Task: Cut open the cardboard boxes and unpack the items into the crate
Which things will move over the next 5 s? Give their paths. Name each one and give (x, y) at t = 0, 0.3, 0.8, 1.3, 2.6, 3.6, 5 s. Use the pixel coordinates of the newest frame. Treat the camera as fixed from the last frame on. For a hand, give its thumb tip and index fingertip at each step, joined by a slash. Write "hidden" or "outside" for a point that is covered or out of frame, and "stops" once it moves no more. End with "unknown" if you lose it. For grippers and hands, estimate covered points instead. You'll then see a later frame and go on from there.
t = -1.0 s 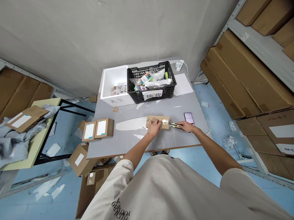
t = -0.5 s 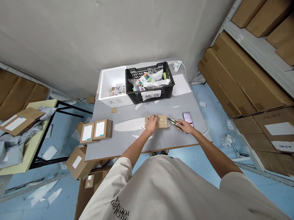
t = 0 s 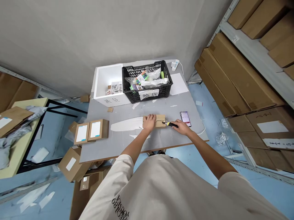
small flat cardboard box: (154, 121) (154, 121) (154, 121) (154, 121) (150, 121) (149, 125) (148, 125)
black and yellow utility knife: (171, 125) (171, 124) (171, 122) (171, 116) (164, 118) (167, 125) (165, 125)
left hand: (155, 121)/(157, 116) (155, 121)/(156, 115) (155, 122)/(157, 115) (156, 125)/(154, 117) (153, 130)/(159, 119) (154, 130)/(158, 124) (151, 125)/(154, 119)
right hand: (174, 127)/(170, 122) (172, 126)/(170, 121) (173, 125)/(170, 120) (172, 118)/(171, 114) (163, 119)/(163, 118) (167, 124)/(168, 127) (168, 127)/(165, 123)

